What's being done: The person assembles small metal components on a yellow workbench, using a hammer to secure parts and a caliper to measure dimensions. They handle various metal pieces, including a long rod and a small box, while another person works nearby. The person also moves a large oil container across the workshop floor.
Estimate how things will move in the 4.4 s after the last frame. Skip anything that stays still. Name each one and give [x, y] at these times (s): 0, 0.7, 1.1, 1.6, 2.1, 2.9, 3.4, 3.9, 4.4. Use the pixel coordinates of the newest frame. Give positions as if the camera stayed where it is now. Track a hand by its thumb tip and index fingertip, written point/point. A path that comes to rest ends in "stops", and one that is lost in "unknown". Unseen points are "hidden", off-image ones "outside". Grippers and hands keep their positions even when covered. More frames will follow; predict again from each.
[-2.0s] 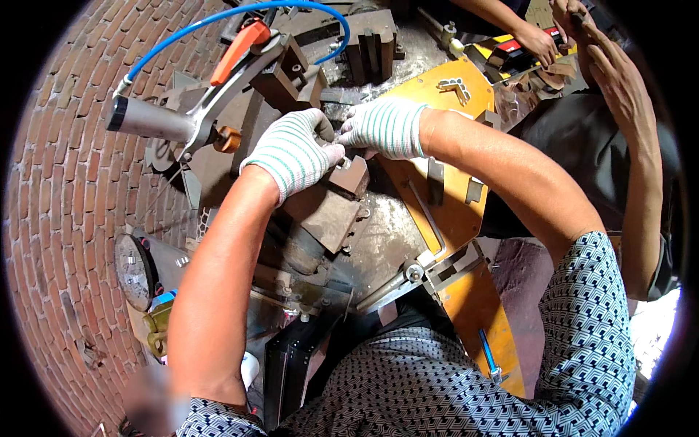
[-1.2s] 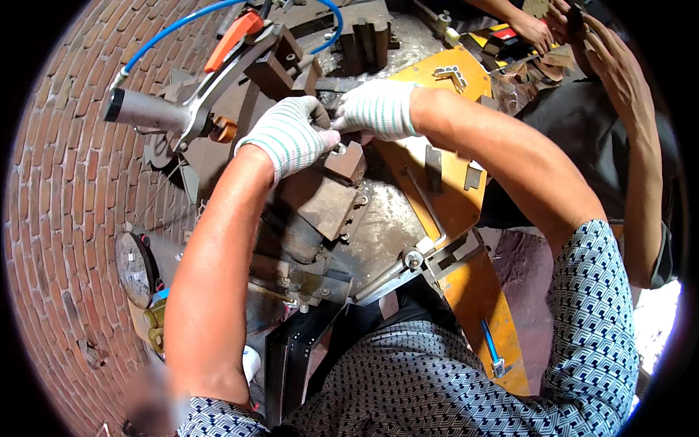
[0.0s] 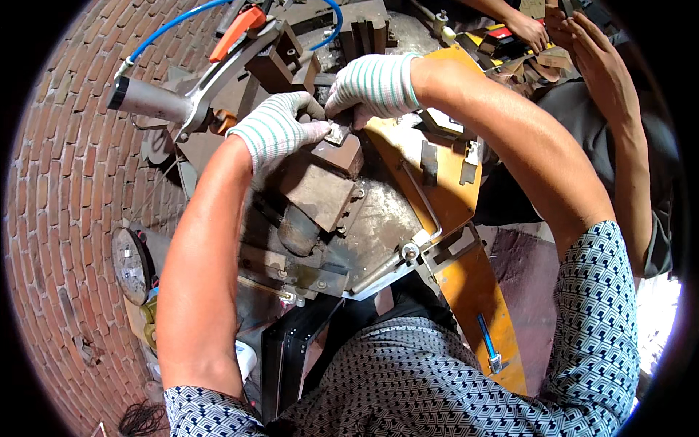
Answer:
notched steel die block: [337, 131] [342, 168] [346, 202] [332, 225] [317, 227] [331, 230] [372, 243] [403, 287] [433, 300]
notched steel die block: [429, 163] [429, 163] [429, 163] [429, 163] [429, 163] [428, 160] [439, 271] [453, 348] [469, 374]
left hand: [329, 129]/[321, 123] [319, 153]/[327, 154] [321, 208]/[337, 200] [304, 231]/[331, 220] [292, 232]/[324, 219] [309, 253]/[335, 228] [349, 265]/[368, 237] [373, 301]/[400, 269] [409, 306]/[436, 280]
right hand: [356, 124]/[329, 117] [369, 164]/[346, 150] [406, 215]/[408, 162] [434, 195]/[434, 179] [431, 174]/[445, 164] [425, 166]/[445, 159] [420, 251]/[456, 227] [428, 302]/[462, 294] [446, 329]/[471, 314]

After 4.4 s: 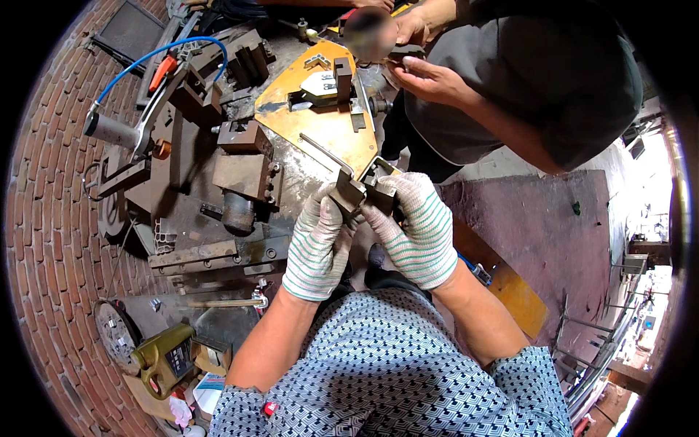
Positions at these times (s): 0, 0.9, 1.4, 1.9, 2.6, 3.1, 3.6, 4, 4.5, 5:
notched steel die block: [347, 193] [399, 193] [400, 203] [402, 205] [405, 210] [409, 219] [417, 219] [412, 220] [409, 227] [407, 228]
notched steel die block: [381, 196] [426, 189] [417, 198] [419, 198] [425, 202] [430, 210] [436, 211] [436, 210] [432, 217] [431, 220]
left hand: [326, 201]/[344, 180] [388, 190]/[402, 177] [388, 203]/[399, 193] [392, 201]/[405, 198] [395, 208]/[402, 203] [393, 213]/[403, 214] [401, 222]/[404, 218] [417, 244]/[401, 220] [412, 249]/[401, 224] [413, 251]/[402, 227]
right hand: [372, 211]/[380, 183] [417, 212]/[422, 176] [412, 223]/[414, 183] [412, 226]/[416, 189] [414, 227]/[418, 194] [417, 234]/[417, 200] [422, 235]/[416, 205] [422, 231]/[416, 202] [416, 238]/[414, 208] [416, 240]/[413, 213]

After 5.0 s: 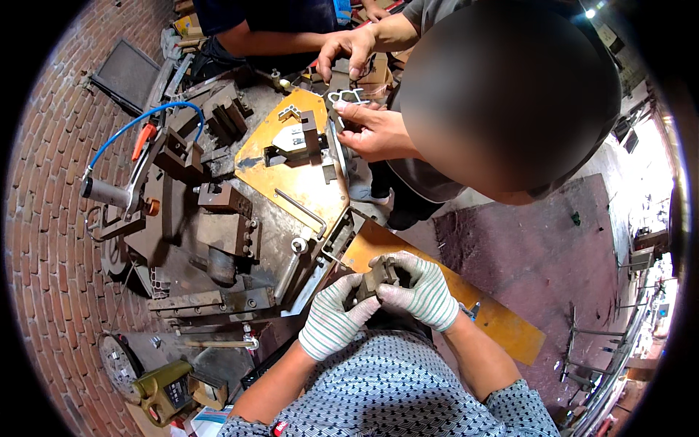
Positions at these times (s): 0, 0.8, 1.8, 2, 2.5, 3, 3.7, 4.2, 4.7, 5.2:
notched steel die block: [372, 280] [375, 280] [390, 271] [389, 272] [373, 264] [362, 259] [357, 255] [353, 249] [353, 257] [346, 267]
notched steel die block: [390, 273] [395, 271] [412, 260] [411, 260] [392, 254] [380, 247] [369, 237] [367, 234] [369, 244] [360, 252]
left hand: [377, 301]/[368, 279] [384, 299]/[372, 275] [402, 290]/[385, 273] [403, 291]/[385, 273] [382, 285]/[366, 267] [369, 281]/[348, 263] [361, 275]/[344, 254] [358, 273]/[342, 251] [360, 278]/[340, 253] [362, 284]/[342, 259]
right hand: [379, 292]/[378, 265] [385, 289]/[382, 261] [407, 278]/[396, 252] [408, 279]/[396, 253] [385, 274]/[376, 243] [376, 266]/[366, 232] [367, 255]/[362, 231] [365, 247]/[360, 224] [362, 262]/[357, 227] [369, 272]/[357, 232]

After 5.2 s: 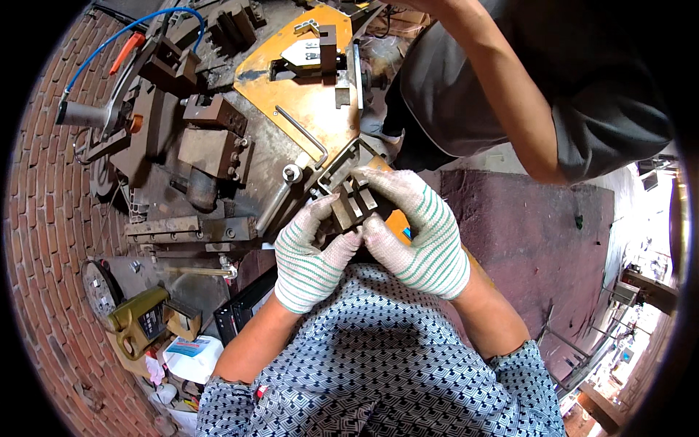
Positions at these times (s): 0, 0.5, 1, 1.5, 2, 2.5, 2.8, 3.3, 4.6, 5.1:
left hand: [358, 234]/[340, 200] [361, 238]/[348, 201] [361, 233]/[350, 196] [357, 226]/[350, 193] [361, 225]/[356, 199] [358, 226]/[345, 198] [356, 226]/[345, 194] [356, 228]/[349, 196] [358, 222]/[349, 194] [358, 220]/[350, 190]
right hand: [370, 226]/[365, 173] [373, 229]/[364, 181] [372, 222]/[366, 176] [366, 220]/[363, 172] [366, 217]/[362, 171] [373, 209]/[364, 172] [379, 207]/[365, 173] [376, 212]/[366, 180] [449, 197]/[442, 191] [492, 236]/[492, 233]

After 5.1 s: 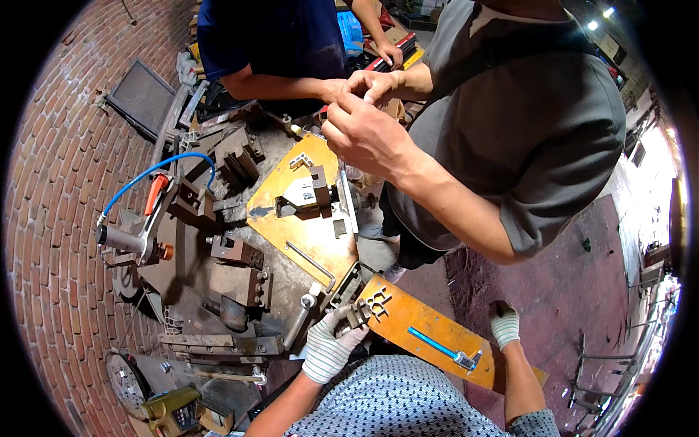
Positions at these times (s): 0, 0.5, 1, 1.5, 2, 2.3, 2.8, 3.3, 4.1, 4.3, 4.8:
notched steel die block: [353, 317] [352, 317] [347, 306] [353, 292] [354, 292] [353, 294] [346, 301] [342, 286] hidden hidden hidden
notched steel die block: [364, 310] [363, 312] [359, 301] [363, 282] [363, 288] [362, 292] [360, 300] [352, 277] hidden hidden hidden
left hand: [366, 330]/[357, 307] [366, 327]/[356, 309] [365, 319]/[355, 301] [366, 305]/[355, 288] [364, 308]/[361, 301] [361, 311]/[367, 306] [351, 316]/[369, 308] [352, 302]/[342, 294] [383, 274]/[366, 243] [382, 290]/[376, 273] [363, 333]/[361, 329]
right hand: [494, 307]/[494, 304] [492, 318]/[493, 319] [495, 320]/[495, 325] stops

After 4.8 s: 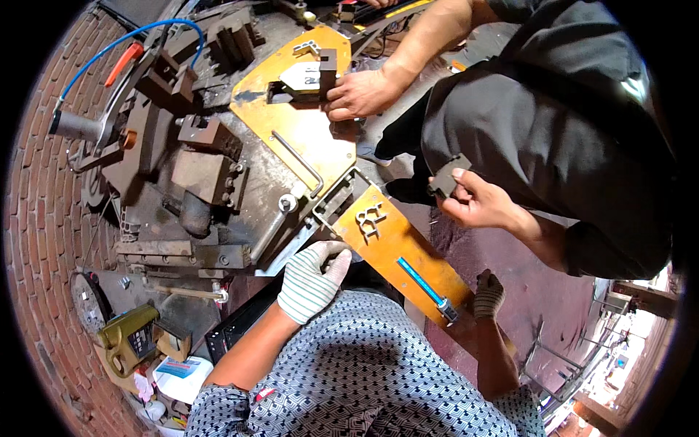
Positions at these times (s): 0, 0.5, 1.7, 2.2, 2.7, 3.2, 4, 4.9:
small cardboard box: [173, 342] [173, 342] [173, 342] [171, 334] [179, 322] [178, 322] [164, 327] [210, 330]
left hand: [346, 256]/[344, 250] [315, 270]/[313, 262] [179, 324]/[176, 330] [178, 329]/[179, 334] [179, 329]/[184, 327] [179, 332]/[183, 327] [180, 345]/[189, 337] [197, 354]/[194, 325]
right hand: [487, 270]/[480, 280] [491, 259]/[485, 270] [522, 269]/[513, 270] [236, 318]/[235, 314] [178, 306]/[191, 307] [173, 316]/[183, 300] [161, 327]/[159, 297] [224, 290]/[211, 300]

